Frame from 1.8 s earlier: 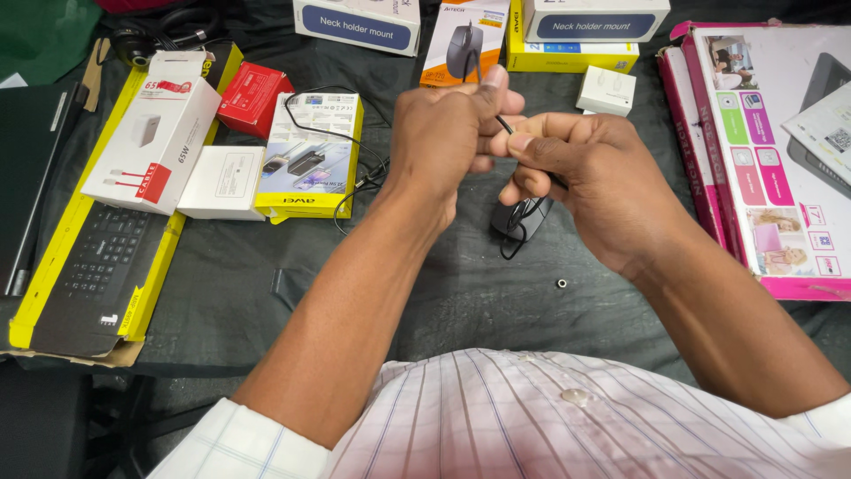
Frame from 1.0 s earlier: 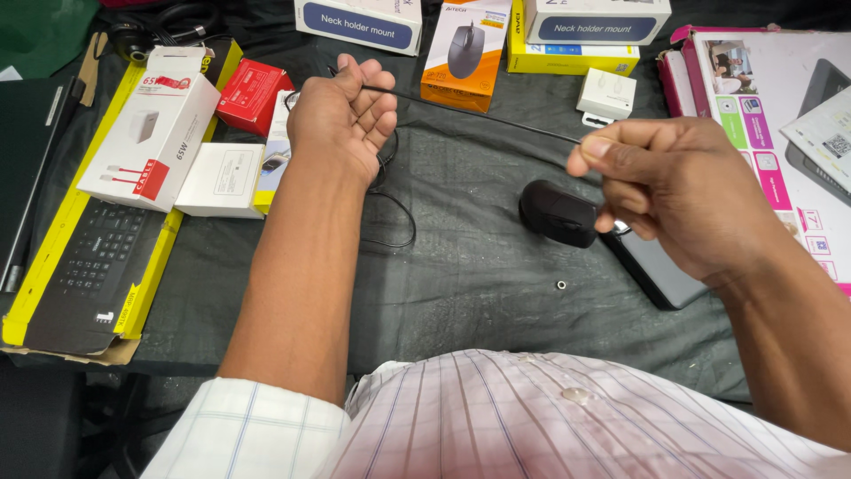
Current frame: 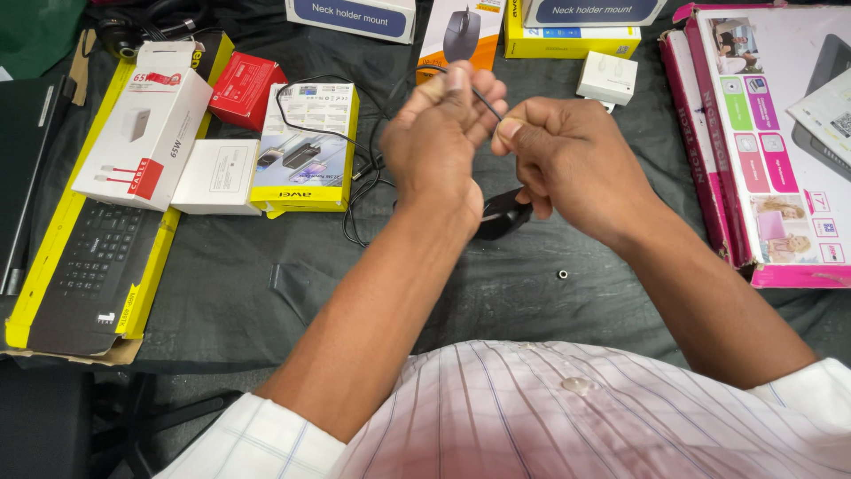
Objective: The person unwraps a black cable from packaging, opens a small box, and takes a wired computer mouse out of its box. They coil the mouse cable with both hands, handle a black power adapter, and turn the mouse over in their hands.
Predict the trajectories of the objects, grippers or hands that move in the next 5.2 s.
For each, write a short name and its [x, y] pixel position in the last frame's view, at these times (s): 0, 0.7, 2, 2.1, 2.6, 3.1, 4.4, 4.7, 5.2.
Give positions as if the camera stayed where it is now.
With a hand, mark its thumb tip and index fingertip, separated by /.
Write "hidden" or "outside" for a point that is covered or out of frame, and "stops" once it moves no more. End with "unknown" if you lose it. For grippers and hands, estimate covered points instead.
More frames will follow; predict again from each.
black wired computer mouse: [501, 216] [586, 259] [559, 227] [555, 219] [553, 182] [533, 145] [644, 116] stops
black USB mouse cable: [485, 105] [423, 136] [392, 181] [393, 184] [388, 177] [385, 179] [412, 184] stops
left hand: [457, 73]/[472, 69] [322, 100]/[335, 100] [523, 159]/[527, 126] [524, 169]/[525, 159] [498, 173]/[501, 180] [483, 191]/[492, 204] [525, 165]/[531, 180] [558, 159]/[568, 175] [524, 147]/[536, 157]
right hand: [508, 122]/[504, 160] [539, 161]/[533, 183] [524, 170]/[528, 196] [533, 164]/[533, 187] [544, 207]/[538, 167] [555, 146]/[563, 141] [546, 125]/[504, 145] [596, 99]/[572, 121] [585, 109]/[534, 134]

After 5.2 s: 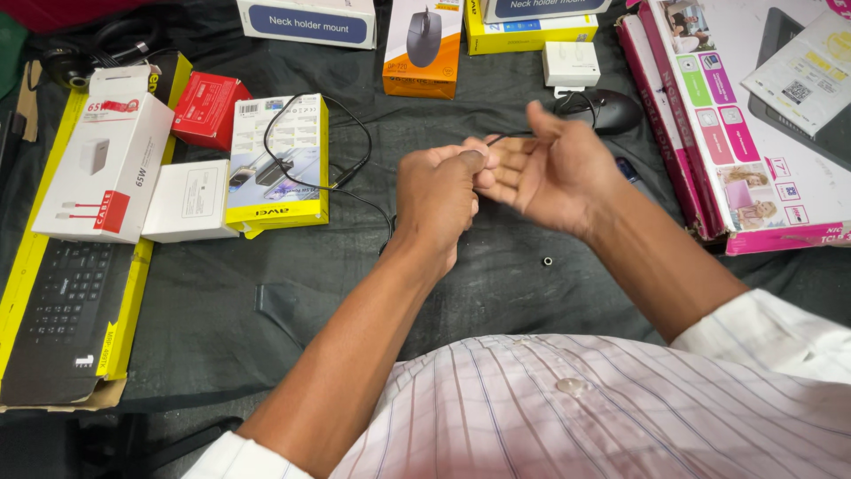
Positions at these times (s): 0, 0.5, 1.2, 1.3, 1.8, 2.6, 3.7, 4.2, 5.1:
black USB mouse cable: [379, 208] [375, 218] [365, 188] [367, 202] [533, 161] [472, 145] [518, 162] [522, 170] [565, 153]
left hand: [484, 155]/[499, 164] [512, 162]/[525, 174] [464, 154]/[469, 165] [465, 171]/[467, 184] [515, 178]/[519, 202] [492, 172]/[501, 188] [509, 173]/[521, 193] [516, 149]/[527, 168] [529, 177]/[536, 208]
right hand: [541, 110]/[495, 139] [537, 100]/[518, 133] [507, 121]/[468, 171] [486, 145]/[451, 182] [564, 111]/[551, 131] [500, 130]/[488, 162] [516, 126]/[497, 175] [524, 130]/[511, 140] [670, 65]/[663, 76]

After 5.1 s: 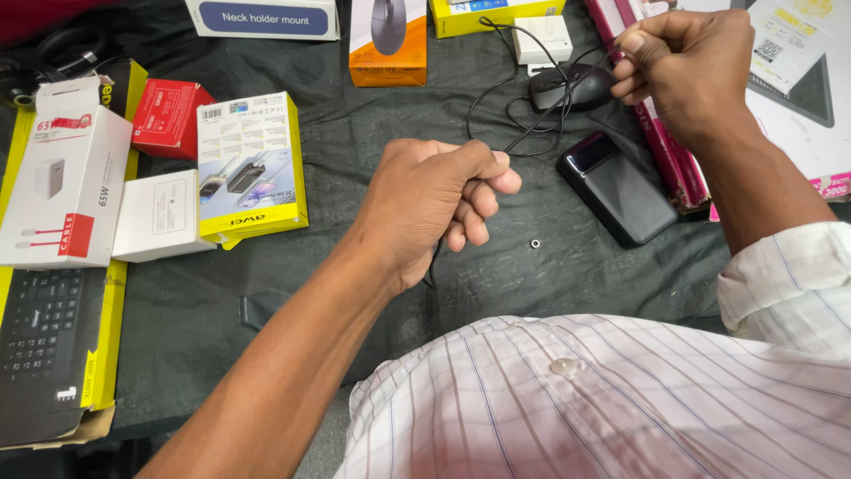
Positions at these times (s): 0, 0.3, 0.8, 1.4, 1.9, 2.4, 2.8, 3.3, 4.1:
black USB mouse cable: [532, 130] [484, 138] [483, 135] [555, 127] [479, 111] [480, 127] [497, 129] [550, 133] [560, 126]
left hand: [496, 157]/[507, 189] [464, 156]/[478, 176] [488, 150]/[502, 167] [522, 177]/[542, 203] [439, 146]/[452, 152] [471, 144]/[497, 155] [492, 142]/[496, 170] [537, 124]/[545, 120] [555, 154]/[532, 165]
right hand: [628, 31]/[623, 43] [574, 37]/[590, 33] [485, 111]/[463, 148] outside/[614, 14] [465, 120]/[436, 154] [487, 91]/[475, 102] [504, 125]/[484, 146] [554, 132]/[543, 156] [576, 58]/[555, 68]

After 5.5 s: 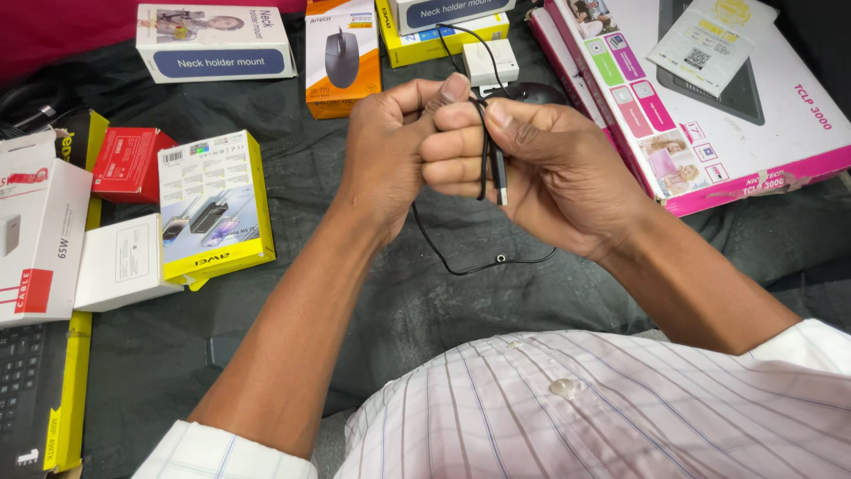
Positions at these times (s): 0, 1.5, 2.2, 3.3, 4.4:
left hand: [460, 84]/[471, 110] [441, 85]/[460, 96] [466, 118]/[451, 139] [472, 130]/[453, 120] [484, 124]/[457, 141]
right hand: [504, 107]/[445, 125] [516, 73]/[471, 96] [478, 150]/[480, 173] [485, 152]/[470, 169] [501, 149]/[480, 177]

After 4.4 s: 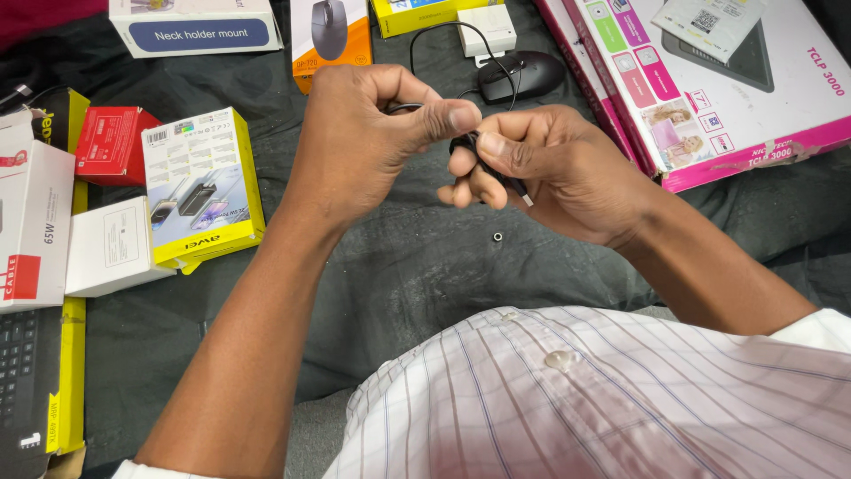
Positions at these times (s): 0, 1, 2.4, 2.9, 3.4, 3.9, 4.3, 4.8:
black USB mouse cable: [475, 144] [486, 147] [493, 105] [499, 104] [539, 120] [535, 84] [486, 119] [456, 121]
left hand: [469, 111]/[443, 128] [460, 99]/[449, 123] [462, 101]/[481, 131] [457, 96]/[479, 122] [492, 117]/[518, 144] [506, 141]/[523, 148] [495, 192]/[469, 219] [429, 83]/[443, 107]
right hand: [488, 137]/[467, 166] [492, 140]/[474, 164] [542, 25]/[504, 95] [547, 21]/[509, 85] [589, 40]/[572, 88] [560, 22]/[528, 79] [477, 135]/[497, 173] [480, 88]/[463, 144]

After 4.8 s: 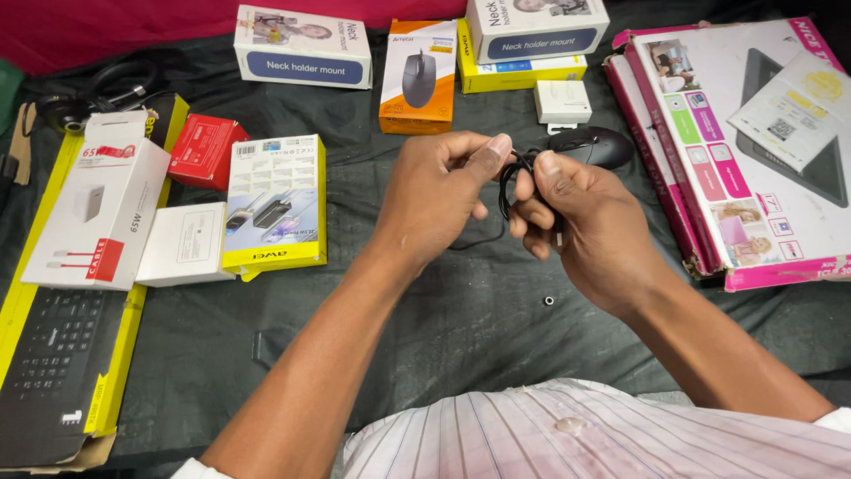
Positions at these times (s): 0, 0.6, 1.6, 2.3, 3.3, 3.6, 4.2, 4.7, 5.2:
black wired computer mouse: [592, 146] [592, 146] [592, 146] hidden hidden hidden [488, 219] hidden hidden
black USB mouse cable: [521, 180] [529, 170] [515, 175] [513, 191] [514, 123] [536, 131] [541, 178] [543, 167] [535, 169]
left hand: [506, 143]/[511, 164] [507, 152]/[513, 149] [498, 164]/[491, 174] [501, 165]/[498, 182] [481, 151]/[498, 169] [525, 200]/[518, 218] [518, 184]/[490, 195] [514, 195]/[529, 216] [523, 212]/[508, 227]
right hand: [551, 155]/[524, 201] [566, 118]/[553, 171] [542, 129]/[522, 189] [559, 127]/[555, 193] [544, 78]/[508, 118] [531, 114]/[516, 144] [533, 181]/[525, 214] [609, 121]/[578, 159] [530, 174]/[533, 204]

